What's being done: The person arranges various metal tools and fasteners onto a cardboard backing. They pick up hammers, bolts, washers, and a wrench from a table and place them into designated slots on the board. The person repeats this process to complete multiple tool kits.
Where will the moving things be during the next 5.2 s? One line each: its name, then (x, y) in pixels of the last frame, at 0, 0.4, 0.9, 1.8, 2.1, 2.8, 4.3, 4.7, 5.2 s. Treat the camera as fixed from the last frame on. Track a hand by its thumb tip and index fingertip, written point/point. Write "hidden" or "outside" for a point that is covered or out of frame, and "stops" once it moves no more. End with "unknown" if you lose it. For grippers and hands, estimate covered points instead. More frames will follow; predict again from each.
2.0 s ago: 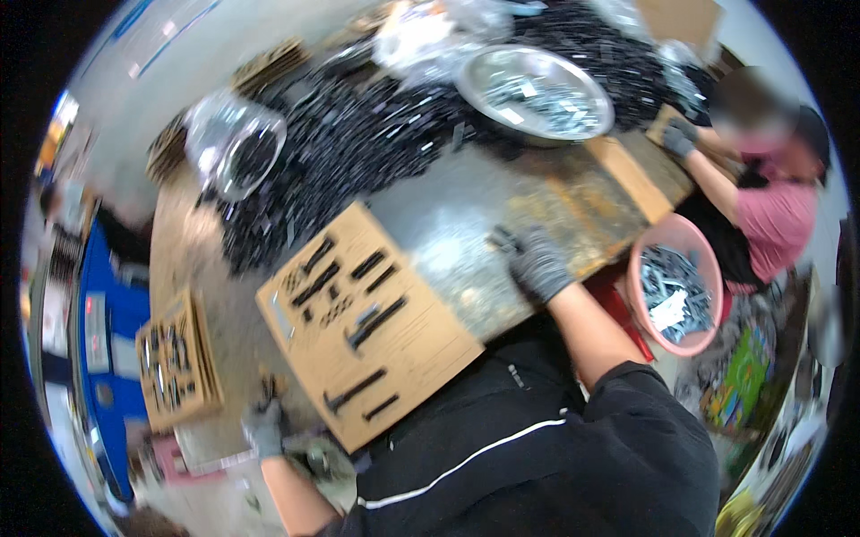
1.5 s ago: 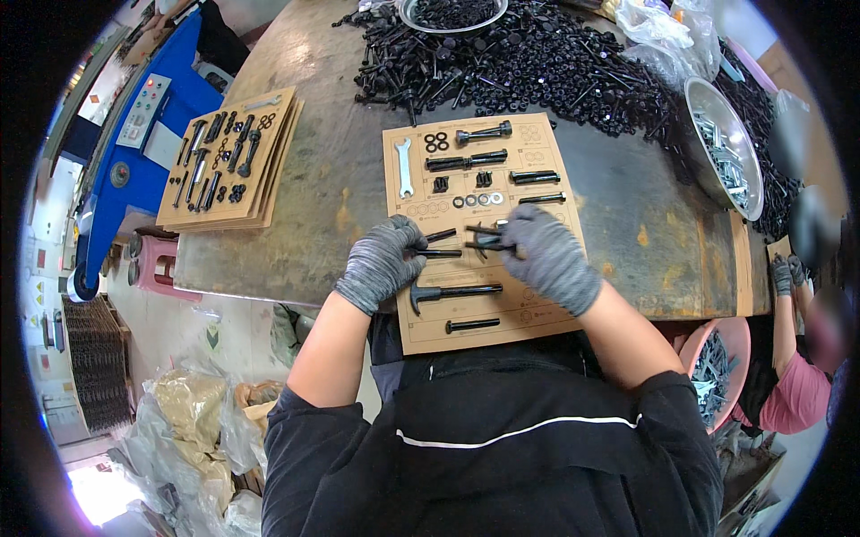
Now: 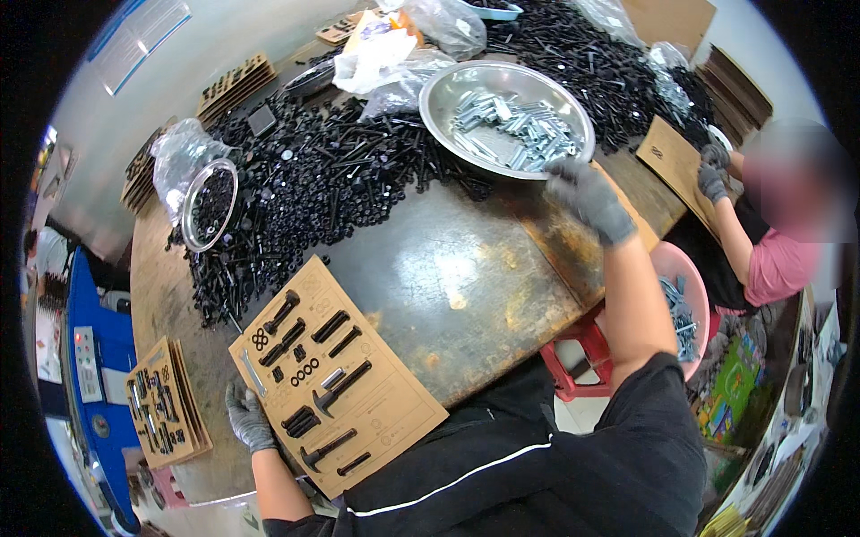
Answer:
long black bolt: hidden hidden hidden hidden hidden hidden (477, 284) (372, 400) (367, 411)
left hand: (248, 391)/(233, 384) (252, 394)/(234, 389) (257, 382)/(241, 378) (255, 384)/(243, 378) (258, 385)/(246, 380) (255, 384)/(243, 383) (250, 382)/(240, 378) (252, 381)/(243, 378) (272, 398)/(252, 390)
right hand: (547, 189)/(547, 171) (527, 137)/(526, 123) (414, 197)/(405, 178) (375, 306)/(371, 295) (400, 188)/(411, 175) (390, 184)/(410, 180) (498, 292)/(501, 284) (398, 385)/(394, 375) (395, 360)/(394, 327)

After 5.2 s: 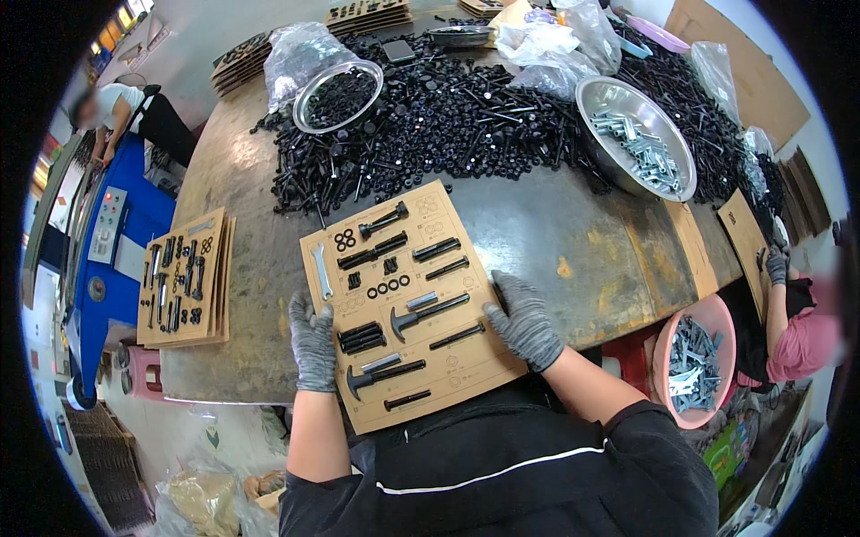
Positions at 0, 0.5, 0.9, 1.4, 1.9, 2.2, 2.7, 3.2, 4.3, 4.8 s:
small bunch of black nuts: hidden hidden hidden hidden hidden hidden (512, 223) (516, 224) (397, 226) (410, 213)
small bunch of black nuts: hidden hidden hidden hidden hidden hidden (539, 219) (535, 215) (485, 228) (413, 221)
left hand: (328, 307)/(304, 293) (299, 309)/(297, 301) (292, 311)/(277, 303) (286, 311)/(274, 304) (476, 248)/(466, 226) (508, 232)/(497, 210) (517, 233)/(511, 211) (519, 234)/(516, 212) (401, 233)/(389, 216) (427, 227)/(414, 193)
right hand: (488, 305)/(497, 274) (465, 328)/(474, 292) (474, 180)/(497, 153) (510, 222)/(509, 194) (529, 198)/(528, 171) (540, 220)/(533, 211) (536, 222)/(539, 213) (528, 219)/(529, 216) (484, 238)/(486, 223) (456, 211)/(450, 189)

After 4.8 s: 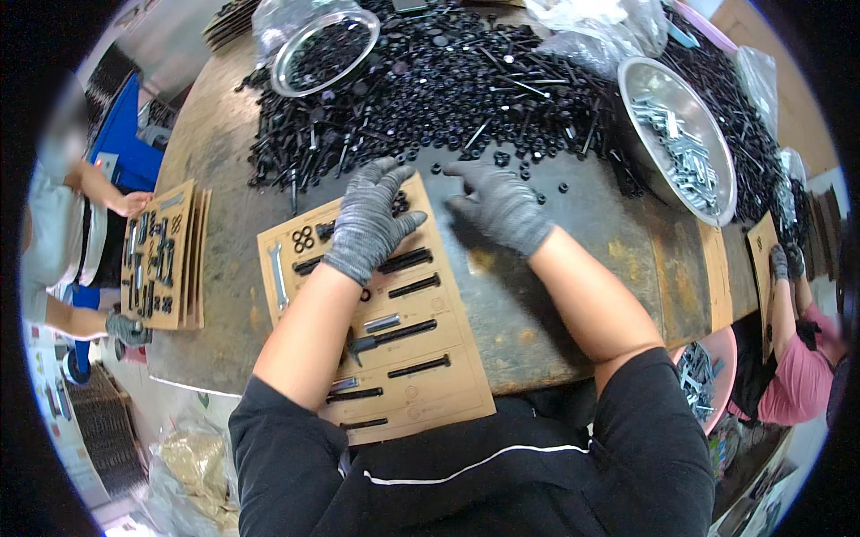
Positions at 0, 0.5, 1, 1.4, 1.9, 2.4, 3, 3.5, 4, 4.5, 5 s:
pair of black nuts: hidden (504, 202) (501, 208) (457, 216) (297, 324) stops
pair of black nuts: hidden (533, 207) (528, 219) (532, 223) (426, 259) (314, 312) stops
pair of black lock nuts: hidden hidden hidden hidden hidden hidden hidden (533, 191) (411, 229) stops
left hand: (418, 214)/(406, 171) (509, 210)/(500, 196) (498, 217)/(492, 199) (458, 223)/(451, 209) (305, 326)/(300, 309) (306, 323)/(298, 304) (270, 296)/(260, 286) (264, 297)/(254, 289) stops
right hand: (455, 199)/(451, 170) (530, 212)/(532, 202) (531, 227)/(521, 213) (532, 226)/(530, 210) (437, 259)/(430, 245) (329, 309)/(323, 295) (566, 195)/(569, 176) (528, 195)/(535, 188) (415, 235)/(413, 222) (533, 180)/(537, 164) (549, 178)/(544, 168)

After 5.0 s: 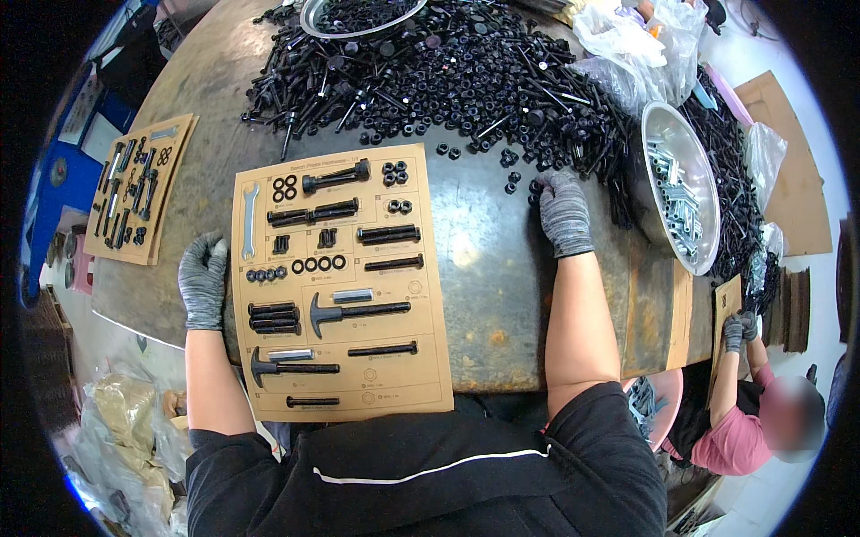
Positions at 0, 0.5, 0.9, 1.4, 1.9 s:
black hex nut: (535, 189) (499, 197) (418, 284) stops
black hex nut: (533, 200) (510, 202) (483, 239) (433, 304) (377, 370)
right hand: (543, 188)/(541, 177) (504, 203)/(504, 189) (428, 292)/(421, 280) (436, 312)/(437, 299) (390, 381)/(384, 364)

